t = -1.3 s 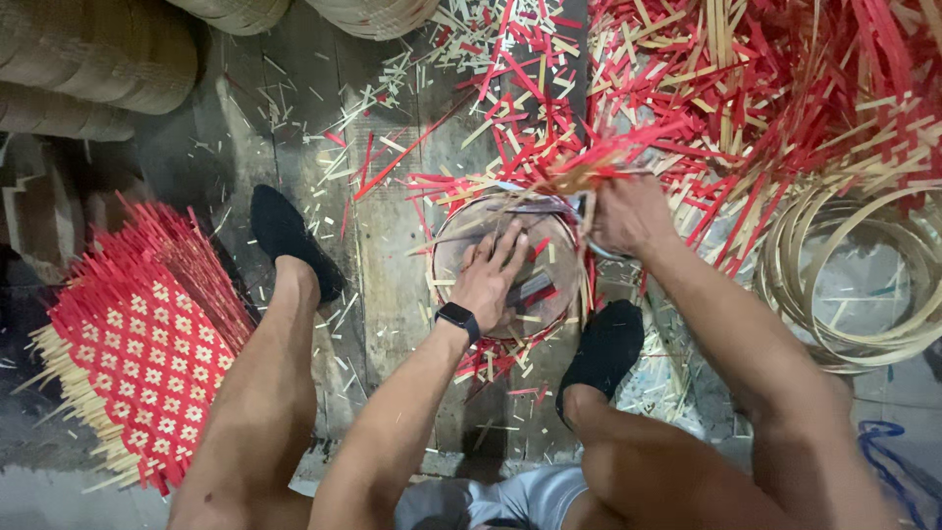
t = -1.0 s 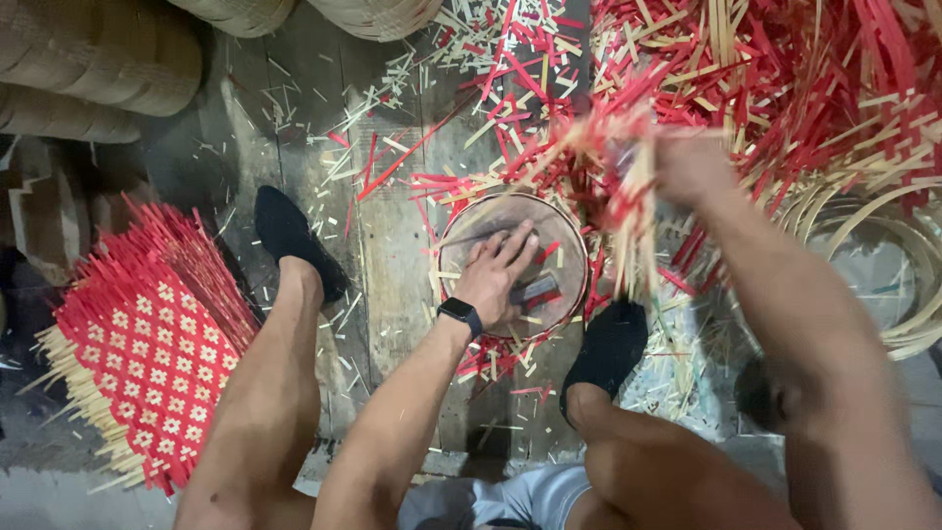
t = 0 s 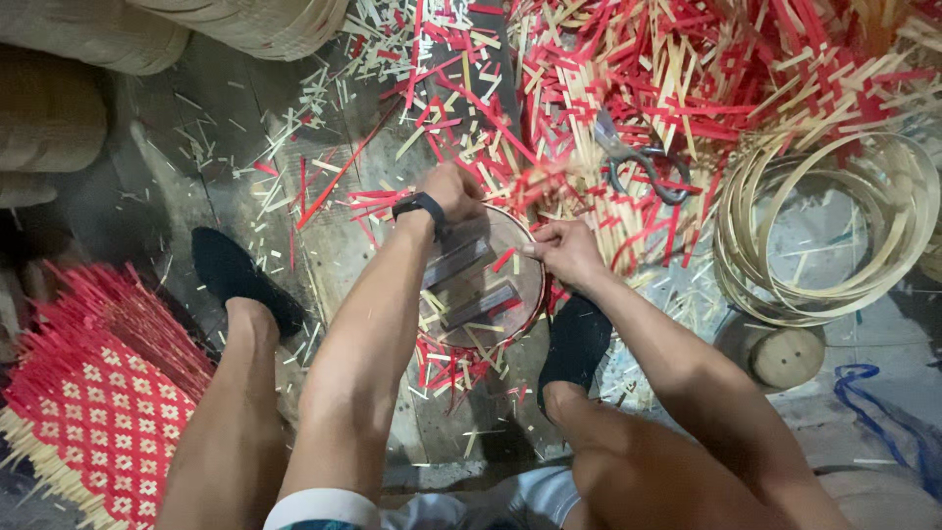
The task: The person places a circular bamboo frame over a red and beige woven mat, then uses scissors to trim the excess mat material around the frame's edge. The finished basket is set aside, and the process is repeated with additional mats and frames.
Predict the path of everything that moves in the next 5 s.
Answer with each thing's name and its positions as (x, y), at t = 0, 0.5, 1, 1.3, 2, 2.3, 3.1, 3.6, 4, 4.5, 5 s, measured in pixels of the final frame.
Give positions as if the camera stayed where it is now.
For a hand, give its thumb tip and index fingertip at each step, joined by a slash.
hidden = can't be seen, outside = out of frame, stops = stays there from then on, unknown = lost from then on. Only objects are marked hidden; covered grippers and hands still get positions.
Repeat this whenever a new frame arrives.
round red and beige woven basket: (474, 280) (474, 273) (470, 270) (471, 265) (467, 225) (468, 223) (430, 197) (360, 223) (408, 229) (479, 257) (482, 256)
round wooden mold with handles: (474, 277) (474, 272) (469, 266) (472, 261) (469, 221) (470, 219) (459, 196) (557, 217) (517, 208) (440, 164) (440, 164)
left hand: (479, 211)/(476, 196) (468, 202)/(457, 184) (407, 242)/(399, 241) (406, 290)/(418, 304) (451, 284)/(458, 287) (453, 285)/(455, 290) (407, 228)/(391, 199) (267, 219)/(297, 229) (309, 209)/(320, 202) (409, 200)/(418, 201) (409, 196)/(414, 205)
right hand: (523, 248)/(533, 245) (526, 245)/(537, 241) (529, 259)/(542, 248) (533, 264)/(547, 257) (543, 238)/(551, 237) (541, 236)/(549, 240) (457, 259)/(465, 171) (612, 221)/(577, 192) (550, 212)/(527, 213) (517, 180)/(527, 170) (542, 165)/(544, 165)

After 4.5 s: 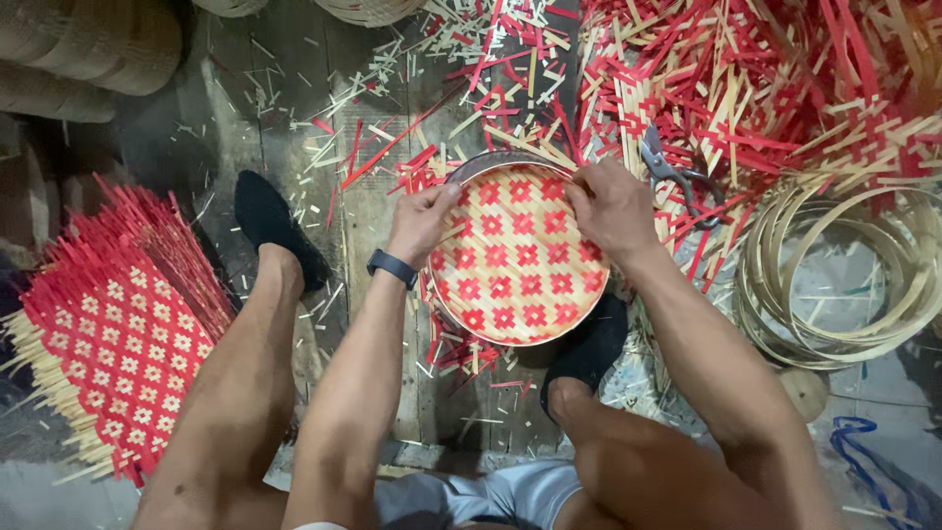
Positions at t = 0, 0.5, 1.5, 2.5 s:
round red and beige woven basket: (518, 253) (519, 254) (527, 243) (512, 220)
left hand: (453, 191)/(460, 194) (454, 187)/(456, 196) (472, 172)/(470, 169) (523, 329)/(536, 291)
right hand: (566, 187)/(577, 179) (590, 178)/(592, 178) (629, 161)/(627, 161) (587, 293)/(589, 280)

